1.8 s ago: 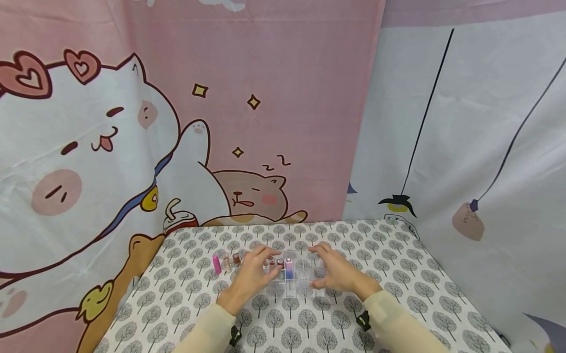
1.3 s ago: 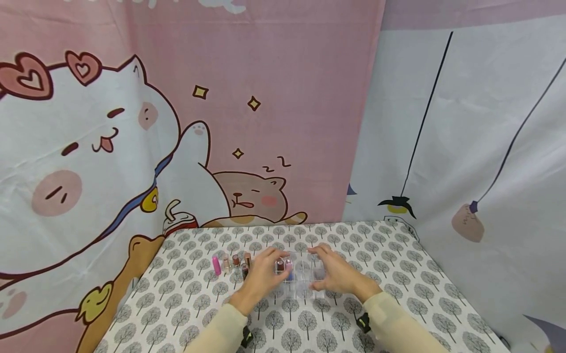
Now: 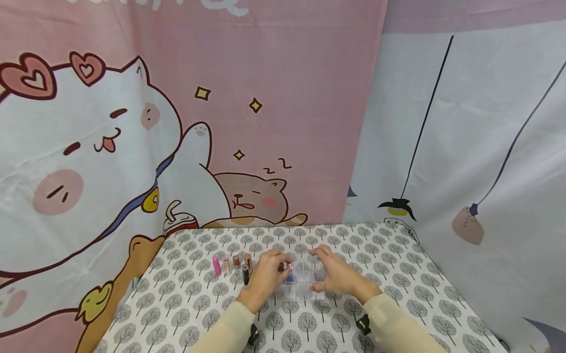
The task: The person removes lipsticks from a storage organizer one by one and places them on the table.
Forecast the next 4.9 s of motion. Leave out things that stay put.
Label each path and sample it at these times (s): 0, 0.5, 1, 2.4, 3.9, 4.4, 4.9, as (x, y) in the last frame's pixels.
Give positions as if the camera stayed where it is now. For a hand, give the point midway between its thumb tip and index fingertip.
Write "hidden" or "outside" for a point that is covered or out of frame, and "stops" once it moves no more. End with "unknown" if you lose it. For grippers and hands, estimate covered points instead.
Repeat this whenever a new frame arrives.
pink and blue gradient lipstick: (290, 272) (290, 272) (290, 270) (286, 258) (264, 254) (256, 256) (246, 255)
left hand: (299, 266) (299, 266) (298, 263) (292, 253) (270, 249) (261, 251) (251, 250)

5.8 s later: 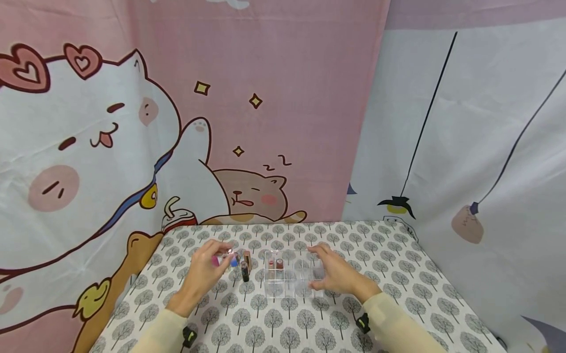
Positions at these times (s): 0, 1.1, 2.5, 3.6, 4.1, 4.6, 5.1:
pink and blue gradient lipstick: (233, 259) (233, 273) (234, 274) hidden hidden (233, 271) (233, 271)
left hand: (237, 254) (239, 267) (241, 261) (270, 258) (283, 261) (288, 263) (289, 265)

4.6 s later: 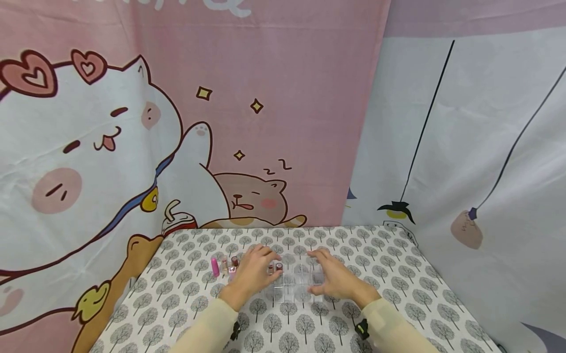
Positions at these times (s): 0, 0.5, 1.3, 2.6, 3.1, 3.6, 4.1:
dark red lipstick: (279, 268) (279, 268) (278, 267) (278, 258) (276, 257) (266, 258) (258, 260)
left hand: (287, 267) (288, 269) (289, 269) (289, 258) (285, 258) (276, 259) (268, 260)

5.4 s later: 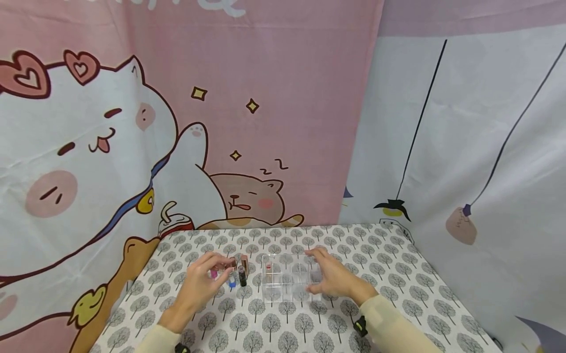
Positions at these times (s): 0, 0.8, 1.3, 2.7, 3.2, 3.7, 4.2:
dark red lipstick: (229, 266) (218, 271) stops
left hand: (236, 268) (227, 272) (227, 272) (229, 267) (235, 263) (245, 263) (257, 263)

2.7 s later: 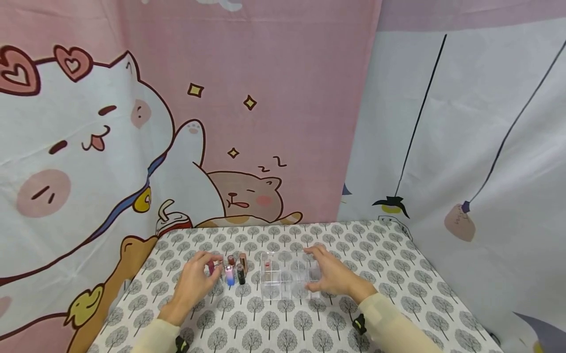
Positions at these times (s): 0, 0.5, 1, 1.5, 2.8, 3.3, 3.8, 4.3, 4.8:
left hand: (227, 265) (233, 262) (244, 261) (256, 261) (275, 262) stops

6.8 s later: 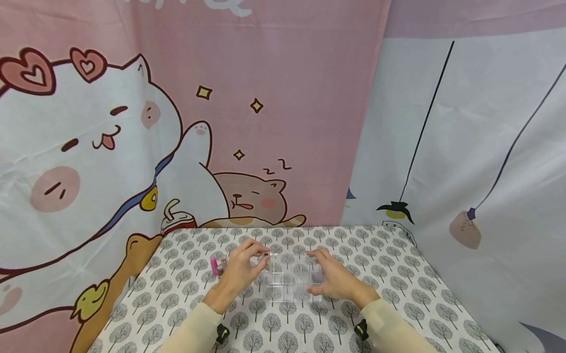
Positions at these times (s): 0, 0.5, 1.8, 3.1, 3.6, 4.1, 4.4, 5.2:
slim pink lipstick with clear cap: (266, 258) (264, 259) (245, 268) (224, 279) (215, 281) (211, 278) stops
left hand: (275, 256) (272, 257) (251, 264) (231, 278) (220, 278) (216, 275) (216, 273) (218, 270)

